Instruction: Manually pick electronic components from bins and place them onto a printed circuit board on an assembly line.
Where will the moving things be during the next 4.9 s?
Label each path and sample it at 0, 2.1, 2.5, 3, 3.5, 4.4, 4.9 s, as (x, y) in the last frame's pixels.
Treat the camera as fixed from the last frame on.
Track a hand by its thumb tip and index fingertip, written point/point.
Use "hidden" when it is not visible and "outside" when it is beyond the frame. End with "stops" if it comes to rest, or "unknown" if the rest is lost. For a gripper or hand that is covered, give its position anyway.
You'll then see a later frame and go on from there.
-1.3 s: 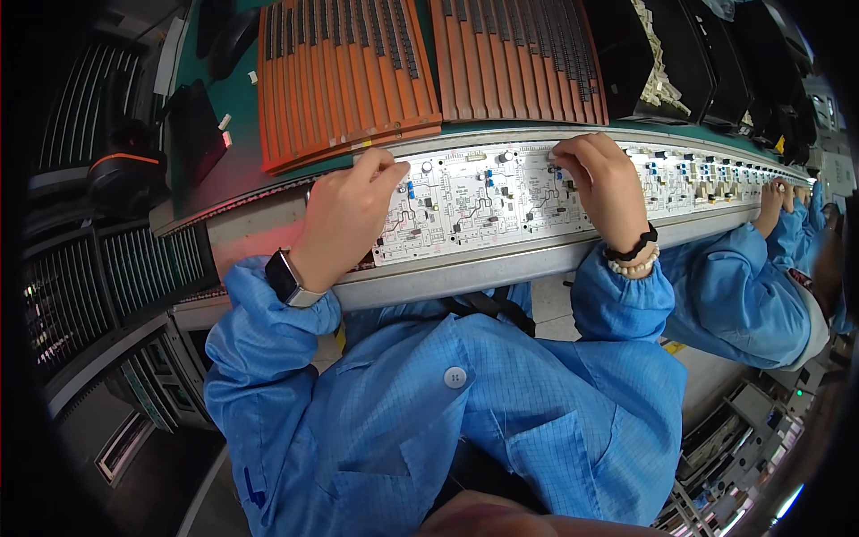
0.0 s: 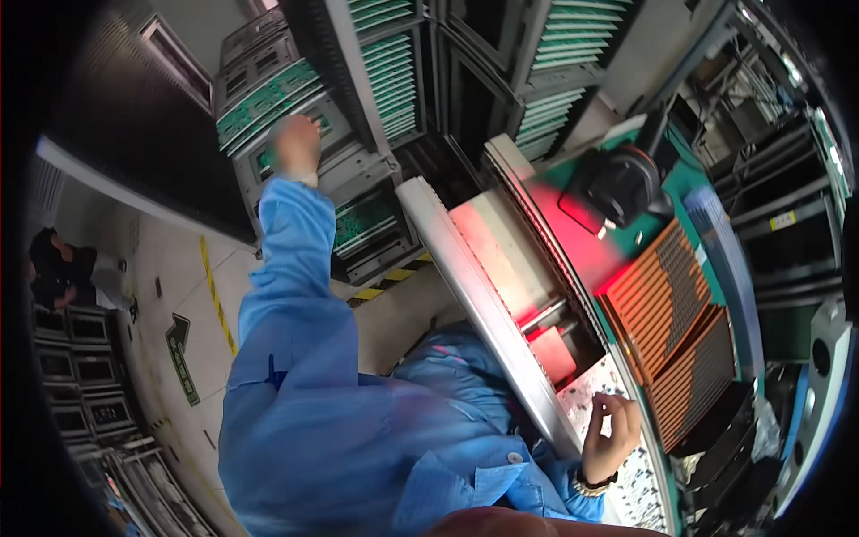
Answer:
white circuit board panel: hidden (494, 232) (503, 196) (541, 209) (562, 216) (609, 261) (601, 244)
left hand: (290, 115)/(301, 117) (409, 179)/(436, 173) (394, 153)/(414, 148) (442, 143)/(464, 146) (485, 142)/(506, 148) (549, 183)/(566, 191) (537, 165)/(552, 175)
right hand: (601, 405)/(603, 399) (589, 271)/(575, 252) (581, 235)/(575, 215) (607, 273)/(603, 256) unknown

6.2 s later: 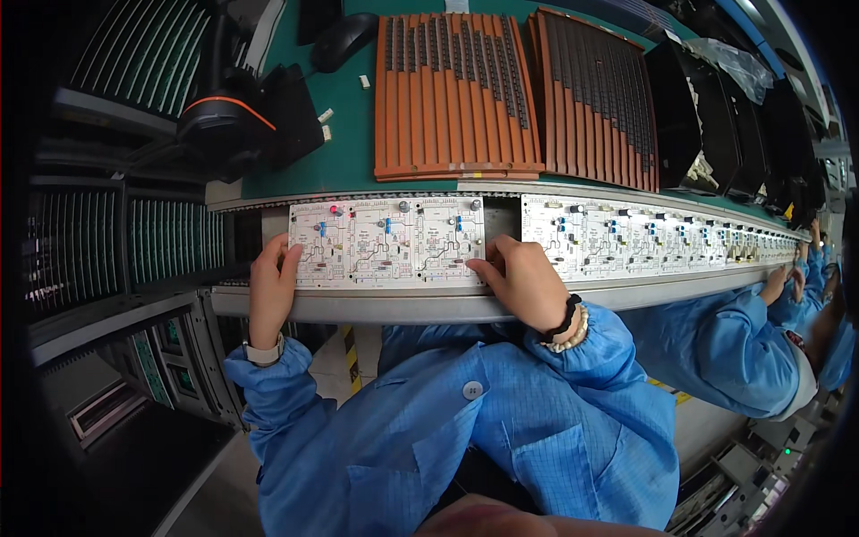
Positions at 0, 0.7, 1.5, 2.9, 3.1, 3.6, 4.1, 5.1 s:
white circuit board panel: (387, 243) (409, 238) (419, 240) stops
white circuit board panel: (591, 242) (607, 238) stops
small black chip: hidden hidden hidden (534, 234) (531, 236) (531, 239) (472, 238) (472, 238)
small black chip: hidden hidden hidden (604, 176) (579, 206) (499, 262) (500, 264) (566, 256)
left hand: (296, 246)/(294, 235) (325, 245)/(318, 237) (484, 136)/(494, 106) (523, 234)/(524, 225) (521, 244)/(523, 235) (518, 245)/(522, 236) (517, 236)/(525, 222) (513, 139)/(504, 133)
right hand: (470, 265)/(491, 263) (560, 258)/(573, 243) (641, 182)/(640, 169) (638, 189)/(639, 180) (621, 216)/(625, 207) (560, 261)/(564, 253) (553, 264)/(557, 254) (577, 263)/(581, 248)

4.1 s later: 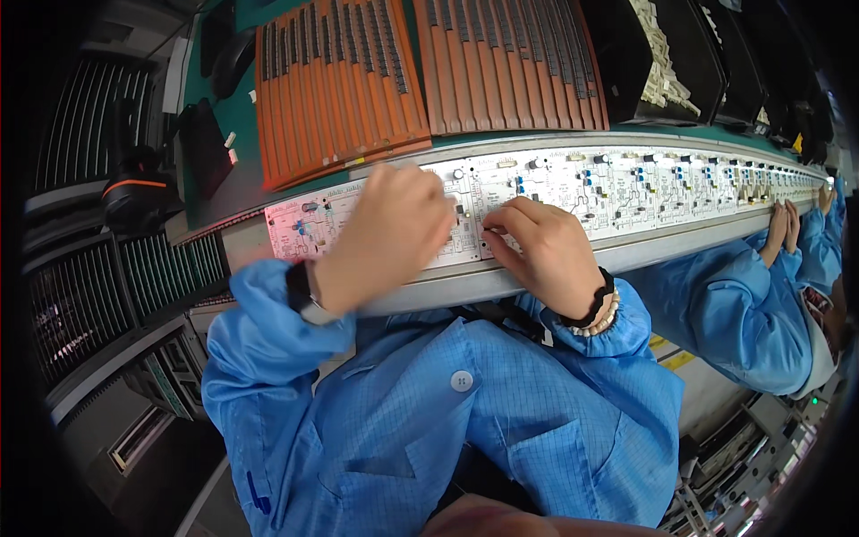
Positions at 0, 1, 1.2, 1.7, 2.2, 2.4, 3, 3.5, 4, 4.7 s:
small black chip: (485, 228) (552, 212) (523, 219) (477, 234) (487, 233) (493, 225) (493, 225) (493, 225) (493, 225) hidden
small black chip: hidden hidden (381, 129) (327, 219) (319, 229) (331, 236) (344, 217) (341, 221) (326, 228) (356, 230)
left hand: (440, 214)/(447, 196) (411, 106)/(401, 102) (376, 141)/(364, 134) (318, 231)/(323, 211) (314, 242)/(312, 222) (325, 243)/(322, 227) (340, 231)/(338, 211) (340, 233)/(336, 215) (319, 240)/(315, 223) (349, 243)/(345, 231)
right hand: (494, 239)/(494, 227) (511, 237)/(511, 220) (485, 243)/(482, 228) (436, 251)/(430, 239) (452, 267)/(430, 247) (478, 240)/(456, 211) (569, 222)/(564, 200) (623, 217)/(619, 196) (683, 122)/(685, 101) (693, 125)/(693, 116)

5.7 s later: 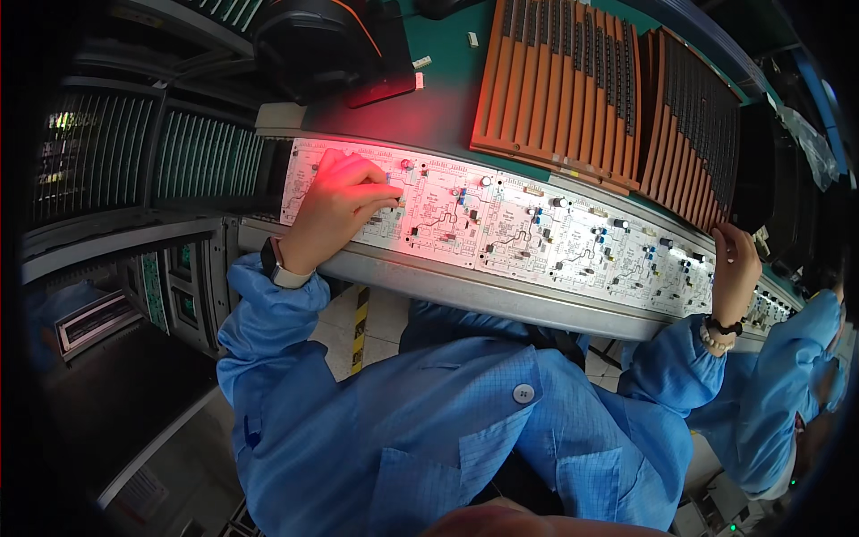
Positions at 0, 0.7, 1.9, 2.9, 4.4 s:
small black chip: hidden (715, 228) (714, 227) (570, 210) (435, 233)
left hand: (389, 205)/(392, 196) (392, 206)/(392, 196) (385, 230)/(397, 201) (296, 186)/(291, 170) (306, 192)/(302, 182)

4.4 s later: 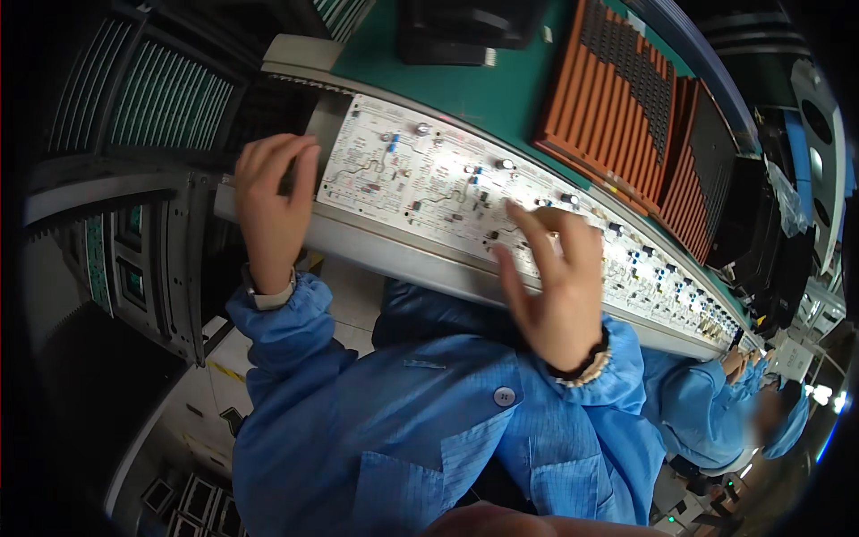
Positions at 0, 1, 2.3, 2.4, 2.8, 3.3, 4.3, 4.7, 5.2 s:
small black chip: hidden hidden (413, 174) (409, 176) (399, 178) (414, 177) (427, 181) (429, 185) (435, 182)
small black chip: hidden (703, 244) (612, 270) (591, 271) (558, 265) (558, 262) (564, 263) stops
left hand: (313, 156)/(308, 142) (623, 127)/(636, 116) (398, 182)/(402, 163) (394, 182)/(399, 164) (381, 184)/(392, 168) (401, 183)/(409, 169) (401, 186)/(412, 173) (407, 213)/(420, 182) (401, 218)/(430, 186)
right hand: (506, 255)/(510, 209) (699, 253)/(710, 238) (616, 280)/(625, 270) (597, 279)/(606, 267) (561, 274)/(568, 261) (562, 273)/(569, 260) unknown

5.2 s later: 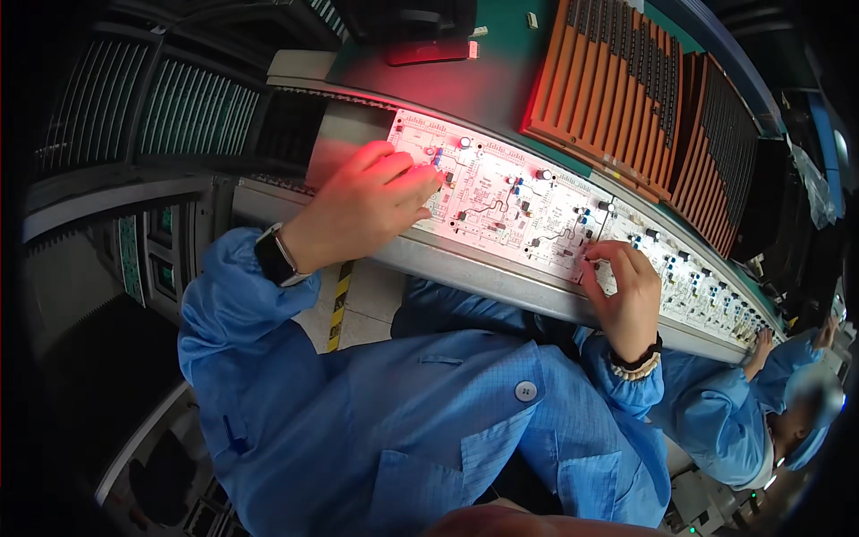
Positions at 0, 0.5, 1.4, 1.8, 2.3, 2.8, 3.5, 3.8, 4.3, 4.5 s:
small black chip: (587, 259) (586, 247) (408, 196) (411, 199) (415, 198) hidden hidden hidden hidden hidden
small white connector: (533, 20) (533, 20) (533, 20) (533, 20) (533, 20) (533, 20) (514, 20) (499, 15) (542, 77) (567, 171)
left hand: (416, 215)/(442, 183) (412, 209)/(444, 172) (375, 175)/(364, 156) (375, 178)/(366, 160) (374, 174)/(365, 160) (367, 169)/(364, 156) (511, 19)/(516, 5) (498, 16)/(501, 4) (531, 81)/(537, 69) (556, 165)/(562, 154)
right hand: (591, 267)/(598, 257) (591, 257)/(595, 247) (415, 203)/(419, 186) (419, 204)/(423, 189) (420, 201)/(429, 194) (507, 246)/(505, 198) (727, 255)/(739, 237) (752, 225)/(758, 213) (743, 228)/(746, 212) (746, 232)/(749, 220)

